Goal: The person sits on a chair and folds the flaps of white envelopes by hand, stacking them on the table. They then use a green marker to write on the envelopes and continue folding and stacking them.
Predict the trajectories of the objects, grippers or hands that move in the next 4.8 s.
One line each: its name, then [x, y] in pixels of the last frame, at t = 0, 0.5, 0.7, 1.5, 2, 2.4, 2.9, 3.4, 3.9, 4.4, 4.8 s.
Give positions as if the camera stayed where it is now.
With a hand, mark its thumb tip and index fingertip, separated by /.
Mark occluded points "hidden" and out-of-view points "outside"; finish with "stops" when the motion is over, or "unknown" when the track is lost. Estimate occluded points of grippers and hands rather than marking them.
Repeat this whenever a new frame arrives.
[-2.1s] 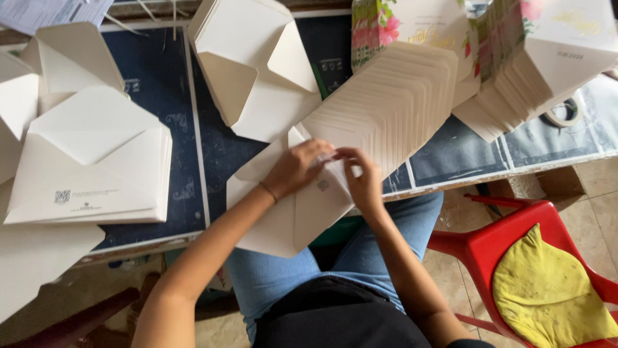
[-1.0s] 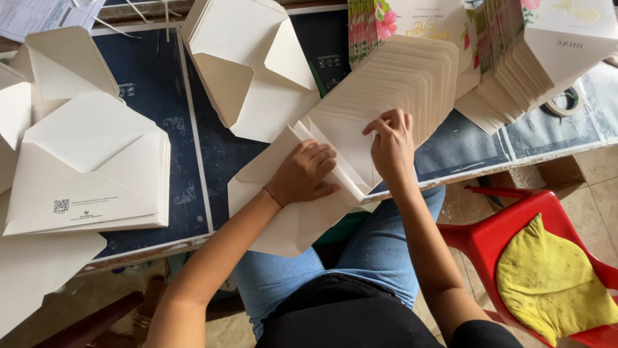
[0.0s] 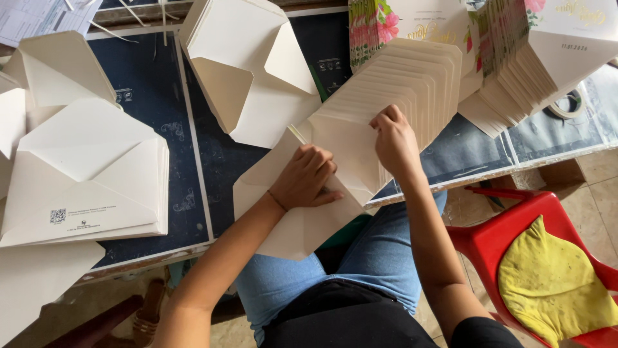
stack of white envelopes: [346, 145] [347, 143] [345, 143] [350, 139] [353, 139] [359, 141] [352, 138] [360, 136] [356, 130] [361, 134] [369, 131]
left hand: [345, 203]/[331, 177] [341, 214]/[330, 179] [352, 202]/[338, 173] [342, 201]/[340, 172] [359, 182]/[350, 166] [346, 198]/[344, 172] [366, 176]/[357, 161] [363, 190]/[359, 165] [374, 173]/[365, 160] [373, 173]/[367, 158] [363, 194]/[362, 165]
right hand: [385, 136]/[373, 134] [319, 174]/[306, 159] [367, 144]/[360, 130] [318, 175]/[311, 157] [390, 128]/[379, 125] [323, 168]/[314, 150] [399, 122]/[389, 116] [334, 163]/[321, 148] [404, 122]/[400, 107] [411, 119]/[400, 114] [345, 158]/[331, 138]

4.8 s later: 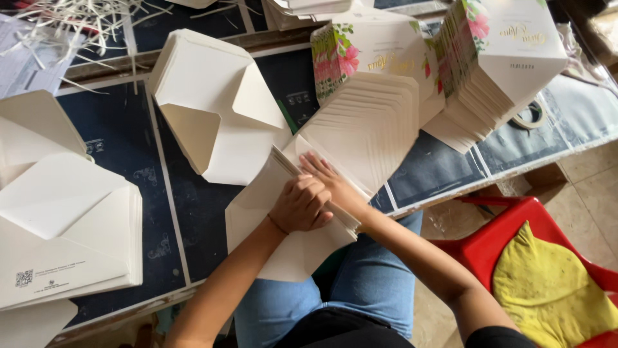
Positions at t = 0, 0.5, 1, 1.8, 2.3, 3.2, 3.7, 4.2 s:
stack of white envelopes: [333, 162] [329, 162] [325, 159] [334, 176] [331, 192] [323, 190] [322, 184] [321, 191]
left hand: [332, 226]/[331, 196] [347, 201]/[342, 184] [340, 212]/[334, 186] [349, 209]/[350, 186] [350, 223]/[345, 203] [343, 231]/[339, 204] [354, 219]/[350, 195] [344, 236]/[342, 206]
right hand: [313, 190]/[298, 172] [378, 146]/[368, 135] [335, 167]/[318, 158] [408, 168]/[426, 144] [391, 169]/[384, 155] [327, 191]/[319, 172] [396, 161]/[386, 149] [331, 198]/[315, 180]

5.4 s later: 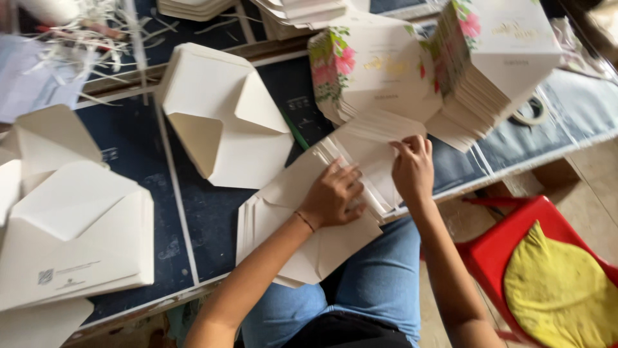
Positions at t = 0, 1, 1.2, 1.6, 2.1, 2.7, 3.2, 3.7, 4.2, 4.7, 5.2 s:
stack of white envelopes: [328, 189] [328, 193] [328, 195] [327, 194] [326, 210] stops
left hand: [368, 213]/[362, 194] [377, 216]/[374, 196] [375, 217]/[371, 198] [366, 218]/[366, 200] [368, 230]/[372, 215] [368, 223]/[365, 210] [358, 230]/[361, 216] [377, 221]/[377, 211] [383, 214]/[378, 208] [385, 215]/[385, 204] [376, 222]/[377, 211]
right hand: [401, 160]/[392, 150] [413, 162]/[403, 159] [396, 174]/[386, 164] [360, 184]/[348, 165] [428, 188]/[427, 163] [417, 182]/[408, 177] [349, 201]/[339, 181] [412, 177]/[402, 171] [404, 177]/[405, 167] [402, 167]/[421, 174] [378, 175]/[364, 158]

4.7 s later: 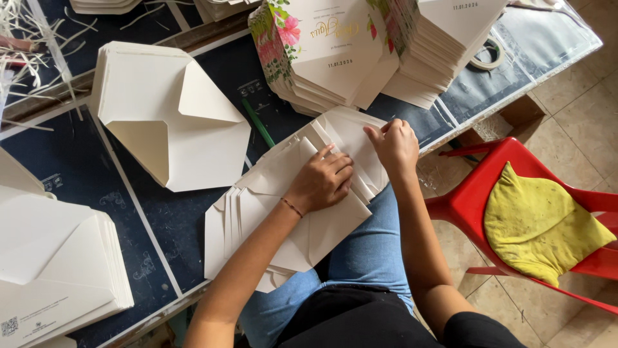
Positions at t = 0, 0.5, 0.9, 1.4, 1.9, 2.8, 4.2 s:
left hand: [355, 186]/[354, 175] [347, 196]/[346, 184] [354, 184]/[362, 170] [361, 187]/[356, 179] [353, 189]/[351, 179] [373, 179]/[368, 164] [372, 175]/[369, 163]
right hand: [366, 133]/[386, 136] [340, 147]/[322, 132] [374, 140]/[368, 126] [345, 158]/[326, 138] [332, 167]/[318, 148] [371, 124]/[373, 124] [409, 114]/[404, 108]

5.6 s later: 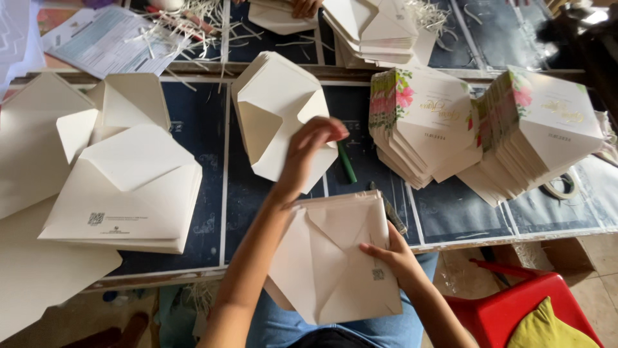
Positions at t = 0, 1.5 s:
stack of white envelopes: [333, 259] [330, 230]
left hand: [325, 134]/[340, 134] [300, 254]/[275, 192]
right hand: [358, 252]/[368, 230] [358, 239]/[372, 206]

